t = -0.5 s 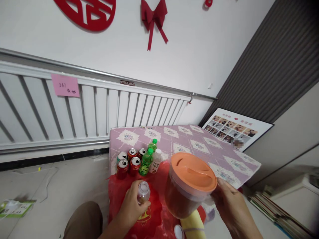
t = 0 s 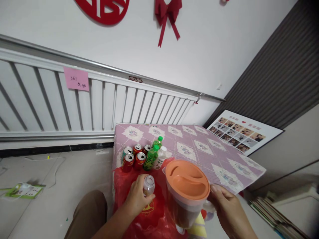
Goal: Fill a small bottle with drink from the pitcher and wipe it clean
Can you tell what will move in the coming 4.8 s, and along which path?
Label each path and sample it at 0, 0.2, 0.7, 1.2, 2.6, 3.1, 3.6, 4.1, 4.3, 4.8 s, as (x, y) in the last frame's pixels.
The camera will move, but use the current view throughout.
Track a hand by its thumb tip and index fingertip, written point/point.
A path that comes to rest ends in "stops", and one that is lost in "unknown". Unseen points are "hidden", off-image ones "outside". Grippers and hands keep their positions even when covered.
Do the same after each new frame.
clear pitcher with orange lid: (185, 193) (183, 194) (180, 194) stops
right hand: (207, 185)/(206, 192) (203, 185)/(204, 195) (197, 183)/(201, 196) (193, 180)/(197, 192) (189, 179)/(198, 193) (188, 179)/(197, 193) (190, 180)/(199, 193) (189, 179)/(196, 191) (188, 179)/(198, 192) (190, 179)/(200, 192)

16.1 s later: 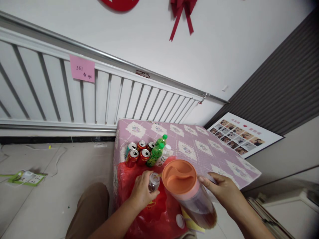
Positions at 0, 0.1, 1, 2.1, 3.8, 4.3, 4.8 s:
clear pitcher with orange lid: (189, 194) (189, 194) (186, 192) (186, 186) (182, 170) stops
right hand: (197, 176)/(211, 188) (197, 175)/(211, 188) (193, 176)/(207, 188) (206, 175)/(213, 190) (199, 194)/(197, 190) unknown

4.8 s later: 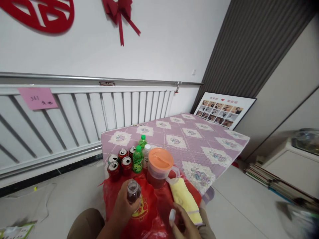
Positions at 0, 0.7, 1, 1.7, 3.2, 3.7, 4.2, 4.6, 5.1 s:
white bottle cap: (172, 216) (136, 179) (137, 182) (138, 185) (141, 184) (140, 183) (138, 184) stops
right hand: (171, 220)/(170, 205) (131, 184)/(133, 176) (133, 188)/(133, 180) (132, 190)/(129, 182) (133, 189)/(127, 188) (131, 188)/(134, 182) (134, 190)/(129, 183) (130, 190)/(132, 175) (130, 189)/(134, 180)

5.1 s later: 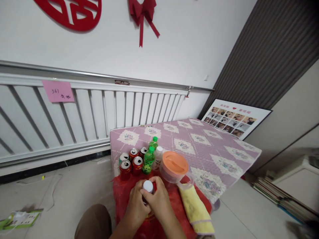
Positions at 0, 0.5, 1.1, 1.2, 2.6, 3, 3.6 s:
folded yellow towel: (195, 208) (195, 208) (195, 208) (195, 208) hidden (207, 228) (179, 211)

